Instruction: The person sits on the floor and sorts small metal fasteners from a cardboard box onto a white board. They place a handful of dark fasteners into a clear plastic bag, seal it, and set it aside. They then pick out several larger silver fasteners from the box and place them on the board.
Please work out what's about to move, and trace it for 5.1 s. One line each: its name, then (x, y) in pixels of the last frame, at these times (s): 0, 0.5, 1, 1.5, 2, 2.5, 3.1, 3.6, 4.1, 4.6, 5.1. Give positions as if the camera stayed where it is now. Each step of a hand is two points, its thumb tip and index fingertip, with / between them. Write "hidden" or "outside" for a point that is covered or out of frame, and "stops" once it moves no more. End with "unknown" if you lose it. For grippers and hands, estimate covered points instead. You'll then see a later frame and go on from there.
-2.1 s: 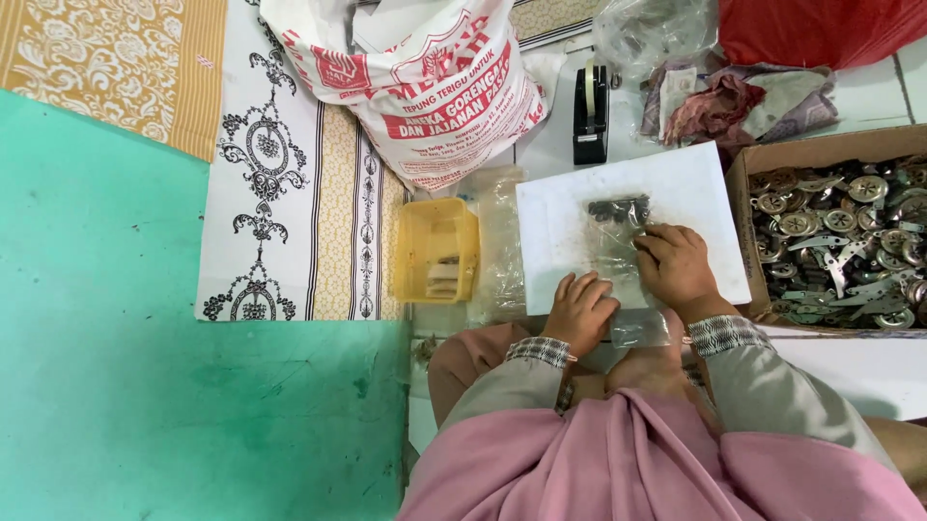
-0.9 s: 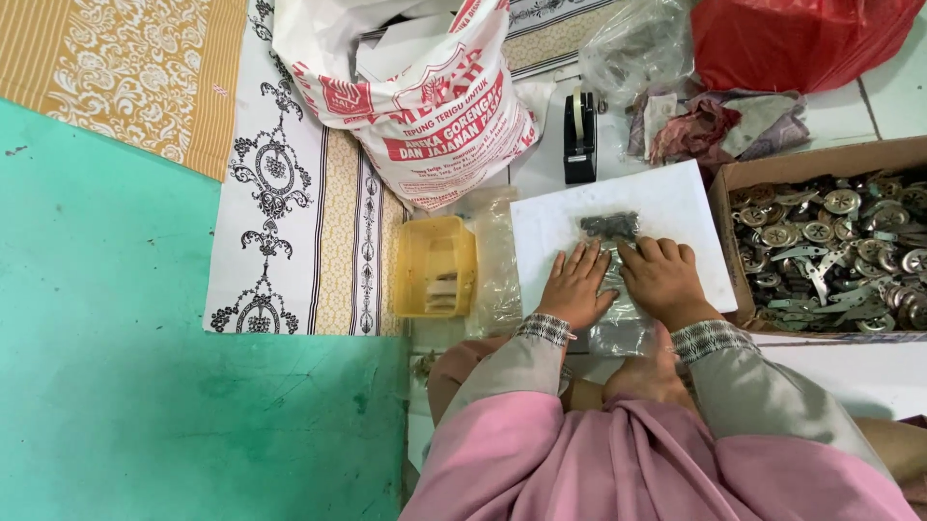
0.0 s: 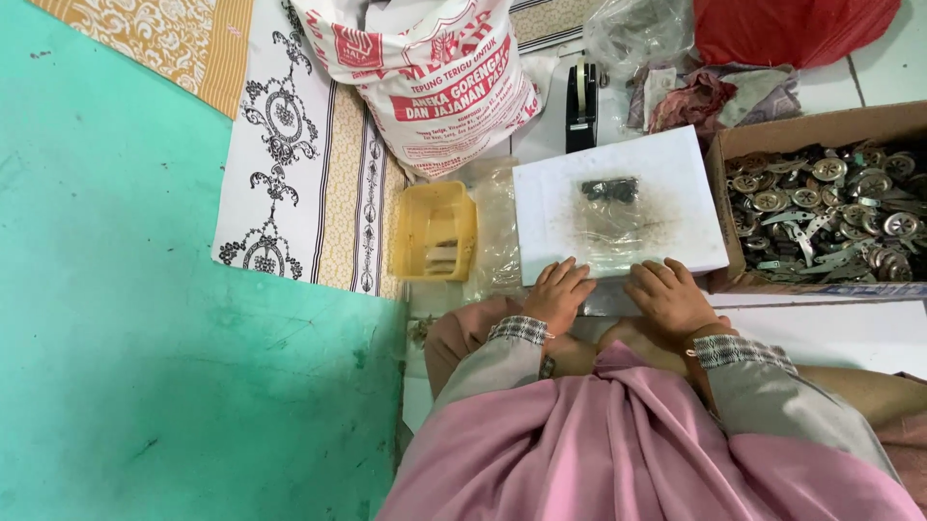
clear plastic bag of dark fasteners: (610, 232) (606, 228) (604, 224) (604, 225) (595, 231) (598, 234) (599, 233) (598, 233) (588, 260) (589, 251) (586, 248)
left hand: (579, 296)/(593, 282) (589, 283)/(583, 283) (584, 260)/(575, 266) (598, 283)/(588, 275) (594, 276)/(587, 277) (582, 271)/(582, 266) (591, 275)/(580, 268) (588, 269)/(583, 268) (577, 277)/(579, 270) (567, 264)/(561, 245) (600, 295)/(592, 260)
right hand: (635, 311)/(631, 288) (636, 268)/(638, 263) (639, 262)/(645, 251) (632, 261)/(633, 255) (631, 276)/(624, 271) (629, 268)/(628, 260) (626, 262)/(634, 248) (623, 273)/(617, 259) (623, 280)/(617, 272) (614, 252)/(619, 240) (598, 278)/(593, 249)

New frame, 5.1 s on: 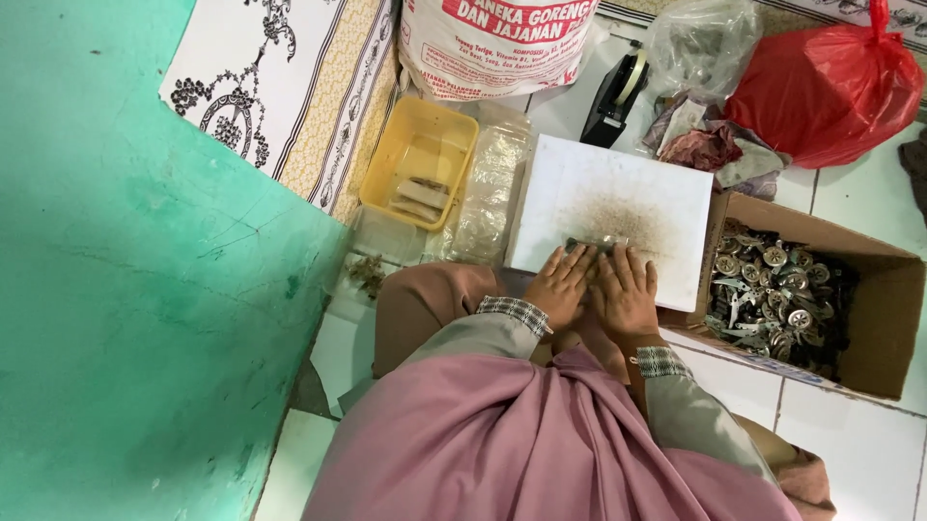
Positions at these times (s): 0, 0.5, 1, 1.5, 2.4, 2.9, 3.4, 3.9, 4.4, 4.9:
left hand: (586, 301)/(597, 266) (578, 287)/(603, 262) (577, 284)/(605, 262) (577, 292)/(605, 263) (582, 297)/(604, 259) (586, 296)/(601, 256) (586, 278)/(602, 253) (589, 286)/(603, 260) (596, 286)/(603, 255) (581, 286)/(600, 253)
right hand: (593, 285)/(601, 256) (577, 306)/(610, 257) (579, 304)/(609, 257) (579, 303)/(606, 258) (650, 174)/(650, 165) (618, 105)/(622, 119) (623, 113)/(624, 119) (614, 130)/(630, 120) (602, 144)/(617, 134) (606, 141)/(622, 133)

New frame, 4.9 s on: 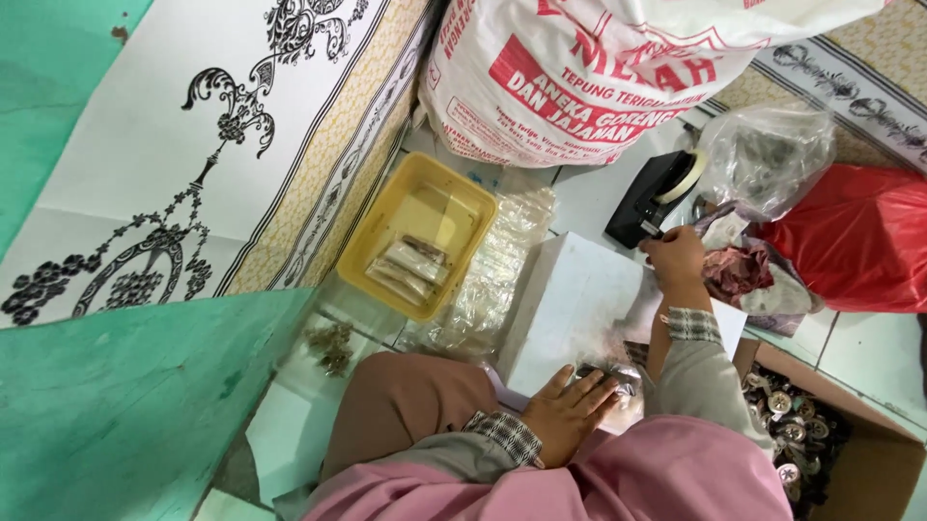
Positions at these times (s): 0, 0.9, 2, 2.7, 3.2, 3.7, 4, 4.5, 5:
strip of clear tape: hidden (635, 417) (625, 398) (621, 406) hidden hidden hidden hidden hidden
left hand: (587, 433)/(617, 398) (573, 430)/(611, 399) (578, 417)/(619, 394) (580, 417)/(618, 395) (583, 420)/(617, 392) (577, 418)/(621, 397) (577, 419)/(606, 405) (595, 417)/(598, 409) (601, 407)/(611, 366)
right hand: (643, 245)/(665, 242) (642, 424)/(654, 426) (626, 406)/(636, 406) (620, 411)/(631, 413) (591, 432)/(612, 403) (601, 429)/(629, 395) (586, 430)/(619, 383) (596, 436)/(625, 407) (633, 407)/(626, 395)

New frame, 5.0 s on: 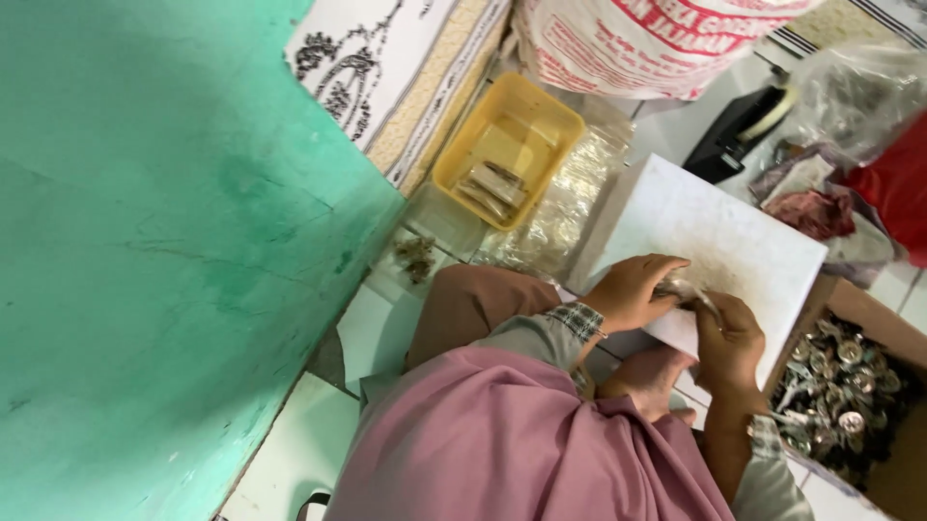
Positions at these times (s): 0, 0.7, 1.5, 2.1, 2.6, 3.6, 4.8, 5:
clear plastic bag of dark fasteners: (681, 291) (518, 162) stops
white board: (701, 268) (701, 268) (701, 268) (701, 268) (701, 268) (701, 268) (719, 278) (714, 289)
left hand: (675, 300)/(687, 263) (494, 135)/(484, 116) (548, 159)/(529, 136) (658, 367)/(656, 359) (612, 384)/(610, 375) (566, 463)/(553, 440) (637, 299)/(620, 255) (619, 301)/(605, 260)
right hand: (705, 306)/(698, 296) (527, 155)/(527, 158) (539, 236)/(543, 225) (669, 385)/(682, 385) (655, 436)/(666, 426) (552, 466)/(588, 432) (743, 372)/(763, 364) (740, 383)/(757, 381)

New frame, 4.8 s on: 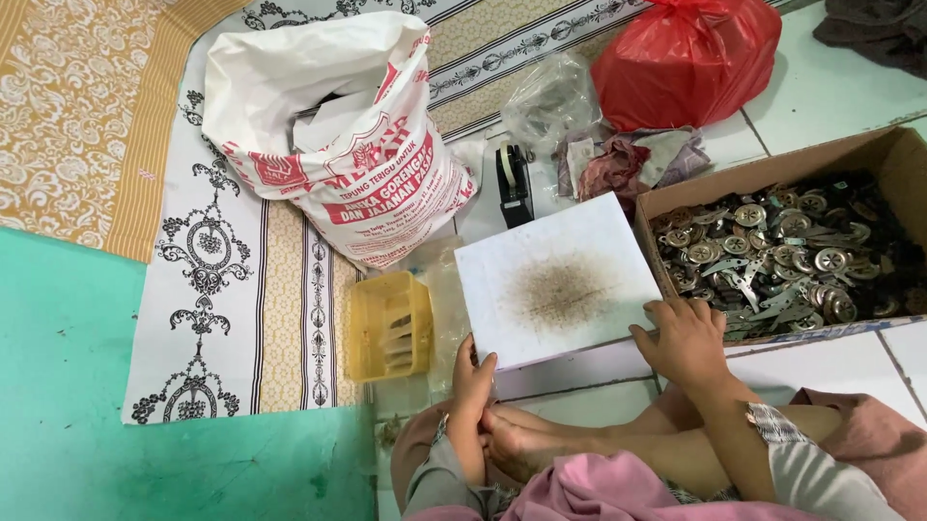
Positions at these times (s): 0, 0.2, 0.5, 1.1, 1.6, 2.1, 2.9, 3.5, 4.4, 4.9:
white board: (558, 282) (562, 292) (564, 306) stops
round silver fastener: hidden hidden hidden hidden hidden hidden hidden (697, 275) (569, 312) (568, 311)
left hand: (496, 352)/(471, 332) (495, 362)/(472, 342) (497, 371)/(474, 352) (495, 372)/(471, 352) (664, 360)/(667, 334) (687, 300)/(679, 301) (689, 286)/(689, 283) (708, 293)/(692, 276) (571, 349)/(567, 322) (584, 344)/(579, 319)
right hand: (635, 328)/(649, 307) (633, 340)/(655, 324) (649, 339)/(666, 330) (662, 353)/(676, 330) (704, 315)/(697, 301) (701, 276)/(699, 268) (705, 283)/(701, 281) (703, 279)/(702, 277) (579, 311)/(577, 301) (585, 310)/(584, 298)

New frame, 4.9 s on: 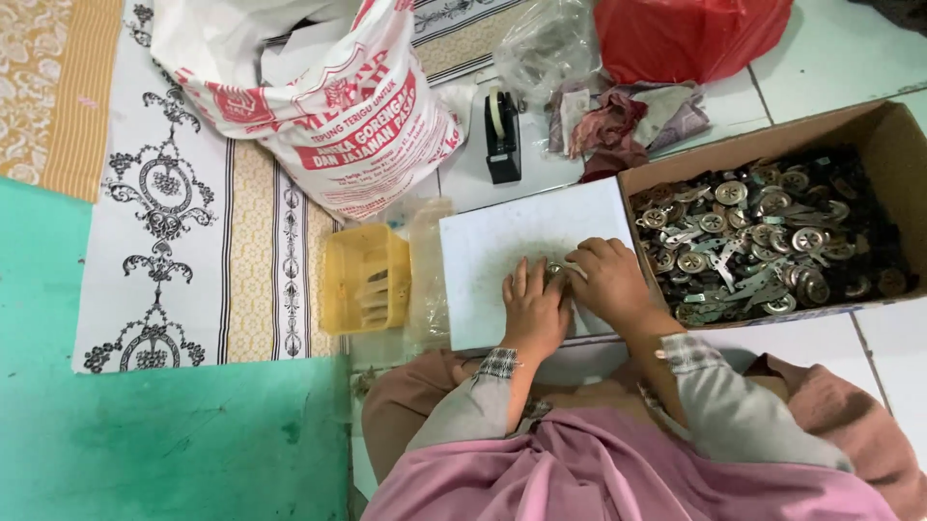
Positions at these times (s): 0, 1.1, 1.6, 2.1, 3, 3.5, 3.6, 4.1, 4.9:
round silver fastener: hidden hidden (595, 284) (559, 282) (561, 288) (561, 288) (561, 288) (561, 288) hidden
round silver fastener: hidden hidden hidden hidden hidden hidden hidden (755, 235) (575, 267)
left hand: (567, 303)/(563, 277) (687, 276)/(680, 273) (595, 339)/(591, 303) (567, 332)/(558, 300) (746, 307)/(755, 277) (732, 293)/(762, 263) (751, 294)/(761, 263) (711, 290)/(742, 245) (579, 303)/(570, 273)
right hand: (570, 269)/(571, 256) (699, 262)/(692, 259) (605, 284)/(598, 275) (570, 288)/(571, 277) (809, 252)/(807, 238) (810, 245)/(825, 232) (806, 247)/(818, 236) (756, 252)/(760, 248) (585, 266)/(587, 257)

